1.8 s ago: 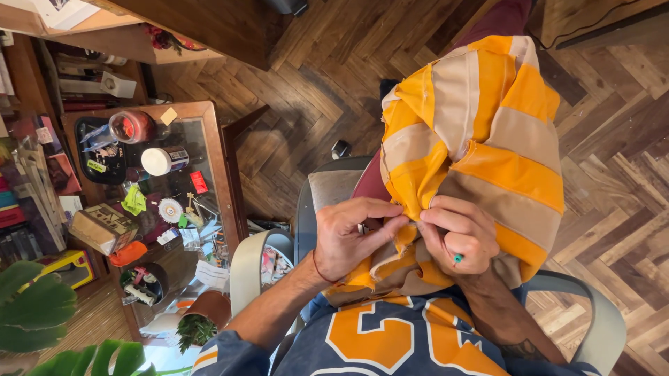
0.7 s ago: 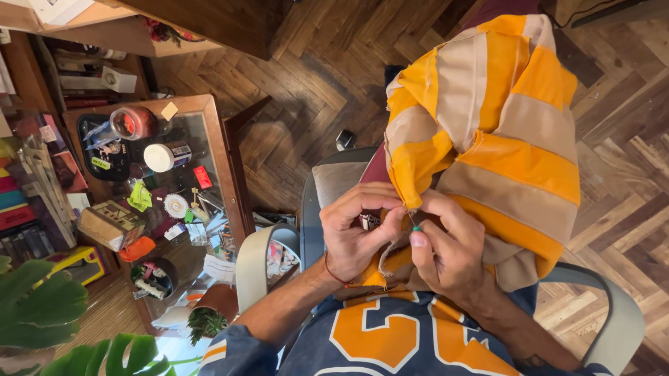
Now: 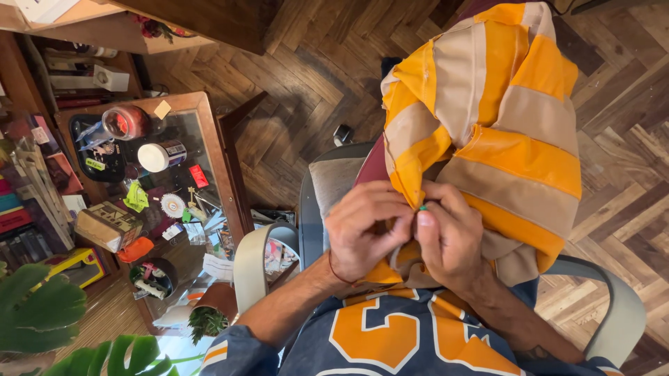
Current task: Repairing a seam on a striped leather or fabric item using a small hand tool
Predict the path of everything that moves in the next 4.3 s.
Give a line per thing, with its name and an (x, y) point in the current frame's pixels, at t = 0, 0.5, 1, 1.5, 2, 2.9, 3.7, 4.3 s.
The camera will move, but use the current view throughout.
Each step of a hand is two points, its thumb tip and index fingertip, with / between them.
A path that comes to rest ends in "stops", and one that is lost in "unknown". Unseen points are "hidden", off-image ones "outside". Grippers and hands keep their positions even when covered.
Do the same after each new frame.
green-handled seam ripper: (422, 209) (490, 168) (418, 225) (430, 235) (471, 190) (487, 184) (448, 214) (432, 220)
left hand: (419, 212)/(415, 212) (409, 203)/(406, 200) (406, 208)/(400, 202) (414, 212)/(408, 208) (413, 212)/(407, 210) (410, 210)/(405, 205) (417, 204)/(415, 202) (408, 198)/(409, 196)
right hand: (426, 208)/(423, 230) (421, 191)/(470, 199) (410, 224)/(418, 245) (413, 216)/(424, 242) (419, 202)/(463, 216) (435, 203)/(477, 209) (451, 218)/(438, 232) (423, 211)/(432, 237)

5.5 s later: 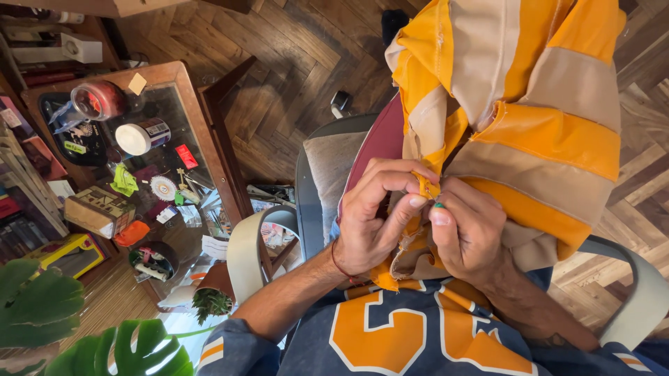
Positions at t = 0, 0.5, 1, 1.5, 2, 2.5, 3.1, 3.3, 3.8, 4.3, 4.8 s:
green-handled seam ripper: (438, 206) (487, 185) (512, 141) (442, 222) (435, 219) (437, 218) (435, 211) (434, 207) (437, 204) (493, 184) (509, 159)
left hand: (424, 196)/(424, 194) (420, 197)/(418, 197) (425, 199)/(425, 194) (415, 192)/(413, 188) (414, 190)/(412, 187) (416, 192)/(412, 188) (417, 192)/(414, 189) (417, 190)/(415, 189) (420, 194)/(420, 191) stops
right hand: (443, 204)/(439, 225) (464, 194)/(464, 210) (437, 174)/(491, 175) (433, 225)/(434, 241) (426, 215)/(437, 235) (424, 211)/(435, 234) (431, 208)/(427, 228) (436, 208)/(426, 227) (445, 206)/(438, 234) (427, 199)/(483, 212) (444, 184)/(492, 189)

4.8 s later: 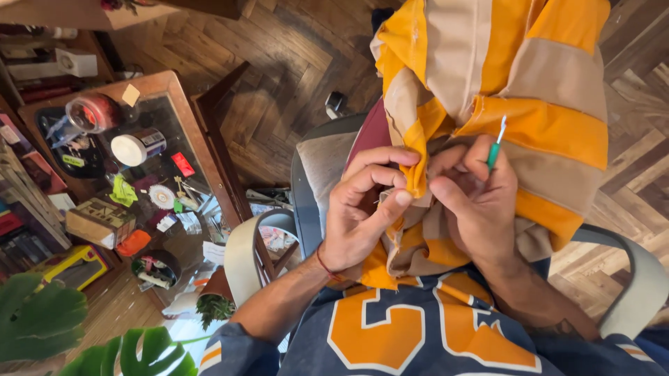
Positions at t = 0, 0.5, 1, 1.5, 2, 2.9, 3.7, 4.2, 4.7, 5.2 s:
green-handled seam ripper: (495, 149) (496, 146) (493, 158) (517, 181) (501, 138) (435, 227) (433, 223) (432, 220) (429, 215) (426, 209)
left hand: (409, 193)/(407, 191) (403, 189)/(399, 188) (405, 201)/(395, 194) (418, 203)/(405, 190) (415, 204)/(412, 197) (403, 193)/(398, 191) (405, 195)/(399, 193) stops
right hand: (432, 178)/(481, 181) (422, 185)/(476, 177) (423, 207)/(475, 185) (423, 192)/(484, 198) (428, 185)/(479, 170) (422, 223)/(435, 231) (421, 216)/(428, 221) (420, 215)/(426, 221) (419, 213)/(419, 215) (420, 211)/(418, 211)

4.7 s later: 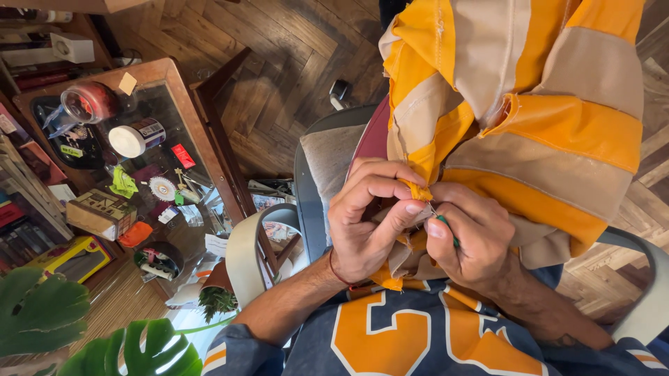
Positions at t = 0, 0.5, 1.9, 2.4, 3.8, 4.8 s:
green-handled seam ripper: (443, 221) (440, 214) (524, 155) (511, 168) (429, 231) (428, 229)
right hand: (433, 221)/(432, 220) (434, 218)/(430, 215) (437, 190)/(500, 177) (449, 196)/(490, 185) (427, 238)/(437, 254) (428, 239)/(438, 257)

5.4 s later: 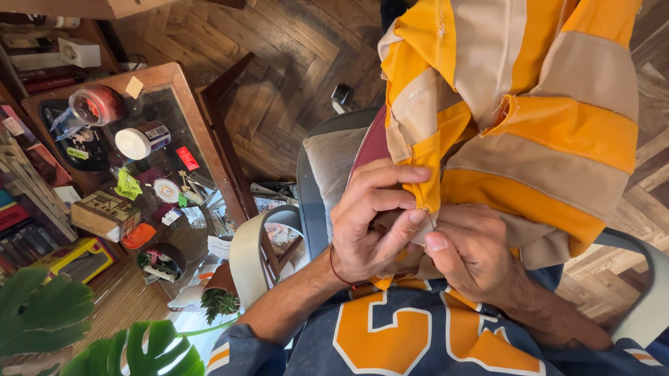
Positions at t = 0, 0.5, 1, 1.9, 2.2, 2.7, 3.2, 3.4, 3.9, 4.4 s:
green-handled seam ripper: (433, 227) (436, 223) (463, 196) (512, 148) (510, 178) (529, 200) (495, 154) (518, 150) (524, 236) (523, 224)
left hand: (419, 210)/(414, 205) (423, 216)/(427, 207) (412, 213)/(425, 205) (418, 200)/(420, 197) (420, 195)/(420, 191) (425, 201)/(421, 195) (414, 189)/(410, 185) (422, 196)/(421, 189) (422, 205)/(422, 197) (426, 202)/(430, 193)
right hand: (432, 234)/(418, 250) (437, 229)/(435, 252) (444, 217)/(443, 255) (437, 194)/(492, 175) (494, 190)/(482, 192) (438, 208)/(485, 210) (473, 179)/(510, 152) (512, 154)/(509, 151) (435, 199)/(506, 229) (446, 198)/(508, 220)

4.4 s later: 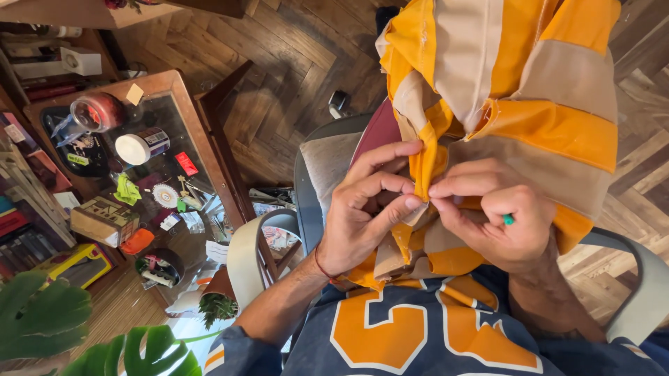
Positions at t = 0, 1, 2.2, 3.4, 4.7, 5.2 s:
green-handled seam ripper: (508, 219) (517, 194) (455, 242) (442, 222) (515, 158) (504, 161)
left hand: (416, 200)/(420, 191) (419, 220)/(420, 214) (414, 216)/(408, 209) (415, 211)/(413, 206) (403, 206)/(401, 204) (406, 221)/(405, 218)
right hand: (435, 196)/(494, 215) (439, 209)/(494, 201) (444, 246)/(441, 235) (440, 222)/(448, 225) (448, 185)/(498, 175) (420, 207)/(485, 173)

